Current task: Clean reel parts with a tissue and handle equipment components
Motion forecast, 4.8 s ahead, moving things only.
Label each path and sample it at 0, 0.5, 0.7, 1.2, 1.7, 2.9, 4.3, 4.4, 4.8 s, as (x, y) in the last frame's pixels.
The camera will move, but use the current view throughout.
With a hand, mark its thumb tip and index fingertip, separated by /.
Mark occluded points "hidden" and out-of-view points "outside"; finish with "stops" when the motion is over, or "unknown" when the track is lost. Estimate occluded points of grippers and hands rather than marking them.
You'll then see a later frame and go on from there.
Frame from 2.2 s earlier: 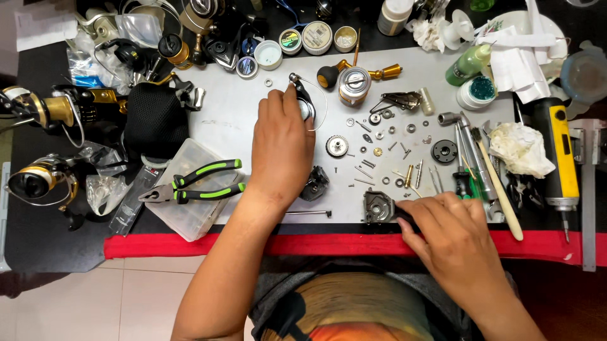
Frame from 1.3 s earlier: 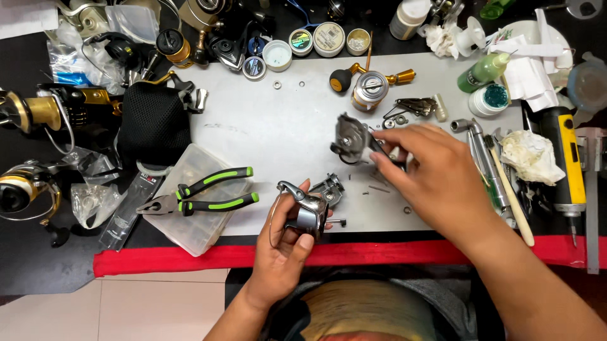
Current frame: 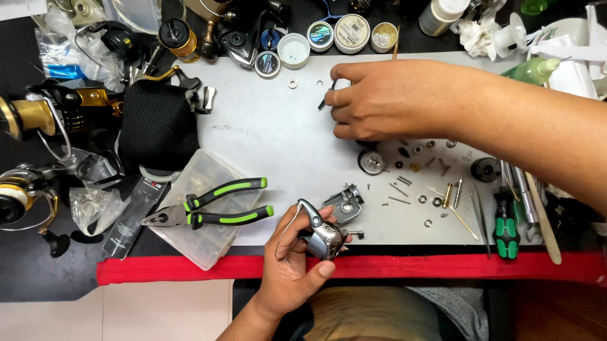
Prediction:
silver reel rotor with bail wire: (323, 239) (301, 254) (301, 252) (289, 258) (293, 258) (391, 241) (432, 290) (434, 297) (446, 333)
gray reel body with foot: (364, 141) (371, 125) stops
gray reel side cover: (345, 203) (345, 203) (340, 205) (324, 129) (329, 121) stops
thin metal reel shaft: (352, 233) (352, 233) (352, 233) (352, 233) (335, 235) (470, 60) (468, 72) stops
left hand: (330, 264)/(322, 219) (295, 283)/(294, 231) (296, 280)/(289, 229) (287, 290)/(286, 239) (293, 290)/(292, 238) (396, 266)/(385, 226) outside/(416, 233) (451, 336)/(424, 245) outside/(437, 272)
right hand: (363, 120)/(360, 125) (354, 223)/(340, 189) (342, 226)/(344, 196) (321, 152)/(335, 117) (352, 247)/(349, 235) (512, 112)/(505, 93) (461, 290)/(448, 271) (474, 297)/(450, 278) outside/(466, 316)

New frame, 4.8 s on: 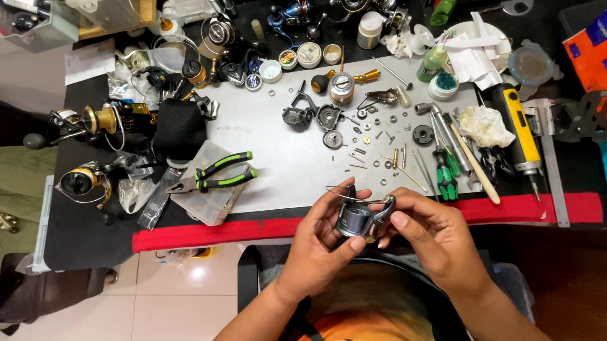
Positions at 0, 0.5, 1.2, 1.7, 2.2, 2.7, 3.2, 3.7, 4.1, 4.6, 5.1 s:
silver reel rotor with bail wire: (357, 221) (358, 220) (358, 212) (362, 213) (362, 199) (371, 197) (420, 200) (418, 187) (381, 77) outside outside
left hand: (363, 240)/(351, 184) (352, 231)/(360, 193) (356, 225)/(350, 198) (354, 229)/(344, 209) (354, 208)/(355, 192) (352, 194)/(357, 196) (392, 188)/(402, 195) (410, 176)/(415, 182) (356, 63)/(370, 87) outside outside
right hand: (394, 218)/(373, 211) (383, 217)/(368, 214) (374, 199)/(370, 200) (380, 188)/(370, 195) (354, 212)/(359, 210) (354, 214)/(361, 201) (400, 227)/(414, 209) (403, 216)/(417, 199) (417, 42)/(417, 25) outside outside

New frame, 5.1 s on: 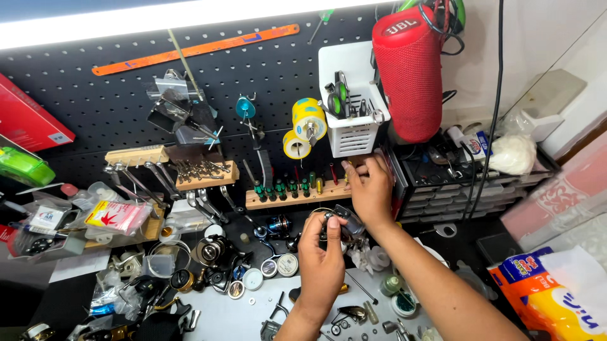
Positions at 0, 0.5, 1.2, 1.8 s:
silver reel rotor with bail wire: (348, 223) (345, 242) outside outside
yellow-handled screwdriver: (346, 167) (353, 167) outside outside
left hand: (333, 217)/(346, 226) (327, 233)/(341, 243) outside outside
right hand: (347, 163)/(353, 170) (359, 157)/(364, 148) outside outside

